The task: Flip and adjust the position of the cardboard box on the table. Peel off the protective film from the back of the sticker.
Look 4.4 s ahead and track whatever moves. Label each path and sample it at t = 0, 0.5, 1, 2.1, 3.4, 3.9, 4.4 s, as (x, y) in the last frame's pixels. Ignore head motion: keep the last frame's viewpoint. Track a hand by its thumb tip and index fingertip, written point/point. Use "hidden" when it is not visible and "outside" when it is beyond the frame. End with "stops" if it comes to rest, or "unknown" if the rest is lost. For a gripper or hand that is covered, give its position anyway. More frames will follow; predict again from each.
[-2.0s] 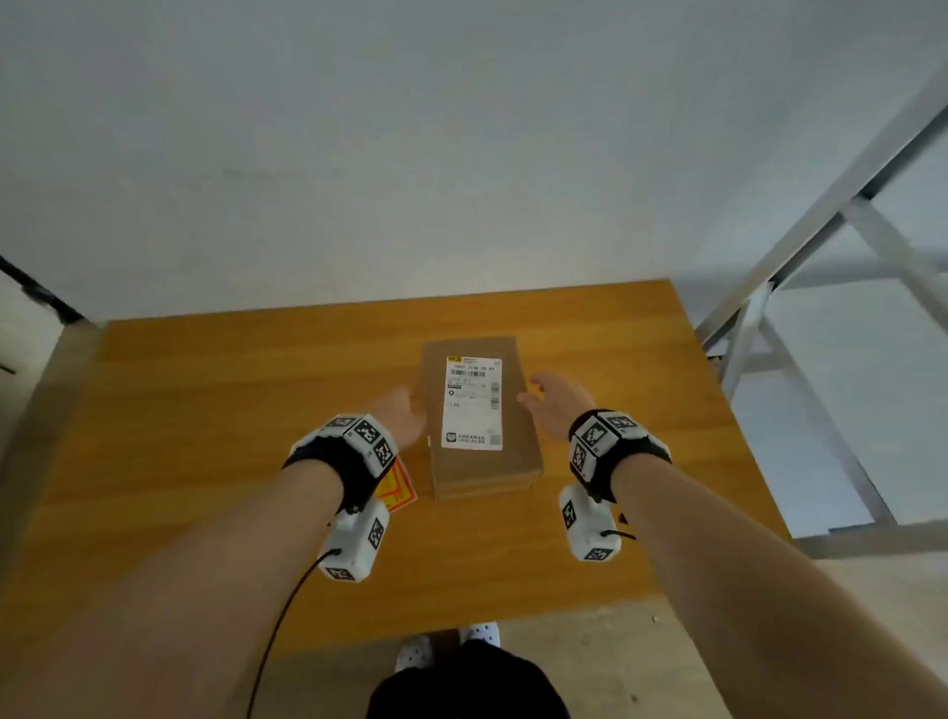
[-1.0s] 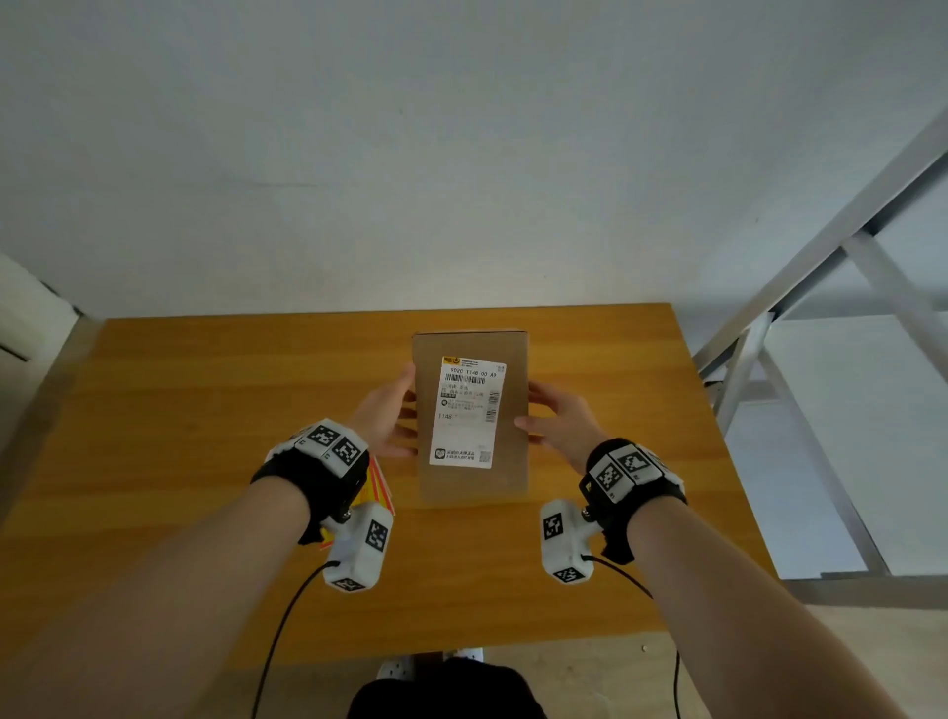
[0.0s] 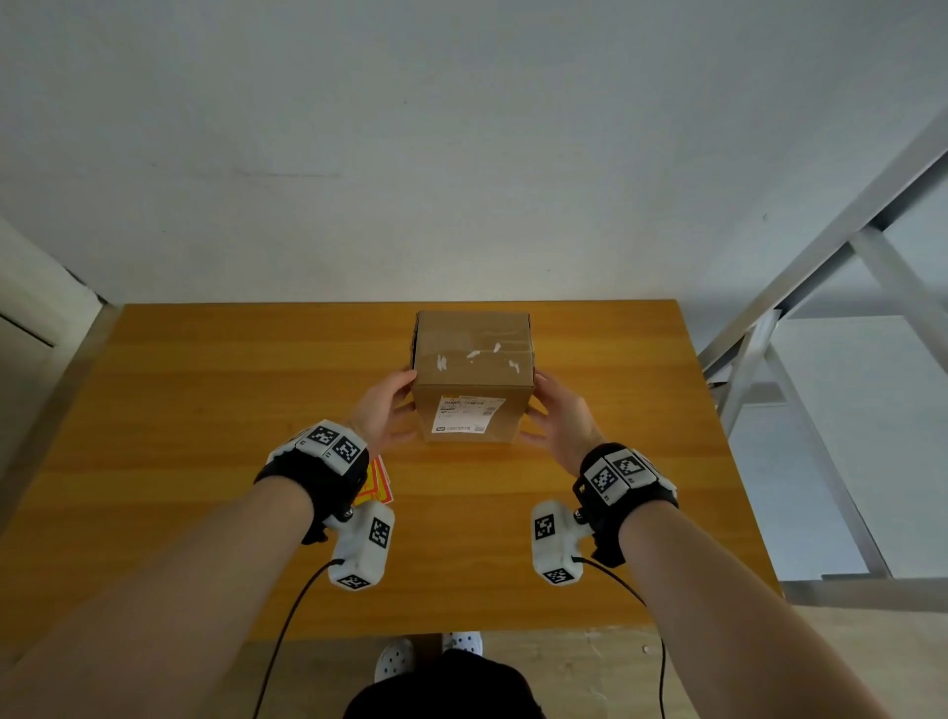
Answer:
yellow and red fragile sticker: (376, 477) (376, 477) (376, 477) (334, 463) (323, 398) (319, 379) (326, 393)
left hand: (415, 374)/(430, 374) (394, 350)/(407, 380) (312, 436)/(316, 420) (285, 487)/(302, 476) (290, 371)/(307, 386) (293, 385)/(305, 397) (305, 369)/(320, 384)
right hand: (533, 377)/(518, 367) (541, 393)/(537, 381) (465, 453)/(470, 447) (340, 498)/(337, 459) (327, 402)/(323, 393) (339, 413)/(327, 396) (316, 390)/(317, 375)

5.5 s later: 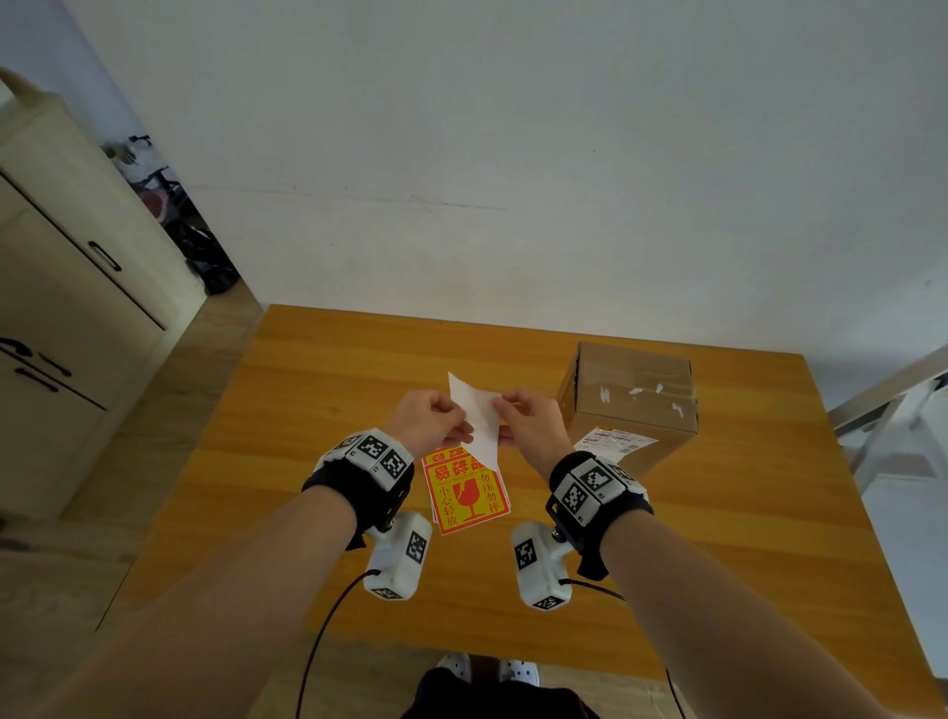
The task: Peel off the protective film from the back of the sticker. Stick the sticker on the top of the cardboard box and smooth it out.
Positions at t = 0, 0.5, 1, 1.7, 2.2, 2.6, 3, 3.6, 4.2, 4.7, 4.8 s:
yellow and red fragile sticker: (474, 420) (458, 436) (453, 467) (447, 441) (489, 366) (502, 328) (578, 335) (639, 368) (638, 374) stops
white sticker backing film: (476, 420) (491, 427) (506, 436) (495, 461) (510, 466) stops
left hand: (461, 414)/(464, 419) (429, 457)/(427, 458) (420, 497)/(420, 498) (445, 416)/(449, 438) (471, 372)/(468, 383) (469, 336)/(470, 343) (533, 341)/(529, 338) (609, 372)/(592, 367) (606, 363)/(587, 369) (606, 370)/(585, 380) (606, 370)/(586, 383)
right hand: (495, 401)/(489, 405) (511, 404)/(506, 409) (518, 406)/(513, 411) (478, 408)/(476, 424) (472, 397)/(471, 398) (513, 353)/(527, 335) (614, 342)/(617, 338) (679, 360)/(678, 372) (675, 372)/(682, 395) stops

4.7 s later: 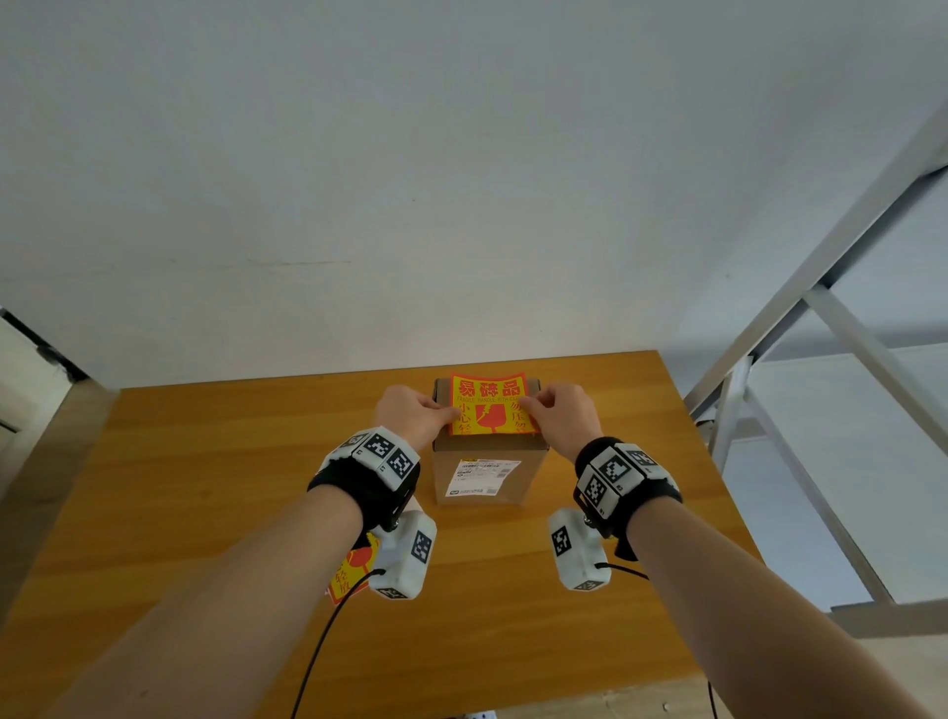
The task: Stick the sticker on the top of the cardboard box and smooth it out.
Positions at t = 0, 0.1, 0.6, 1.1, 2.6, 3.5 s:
left hand: (460, 403)/(446, 416) (461, 404)/(447, 418) (460, 404)/(445, 420) (484, 418)/(478, 380) (468, 454)/(464, 393) (482, 428)/(470, 386)
right hand: (519, 395)/(529, 411) (520, 396)/(530, 412) (520, 398)/(541, 417) (508, 410)/(516, 375) (496, 454)/(492, 392) (488, 428)/(493, 384)

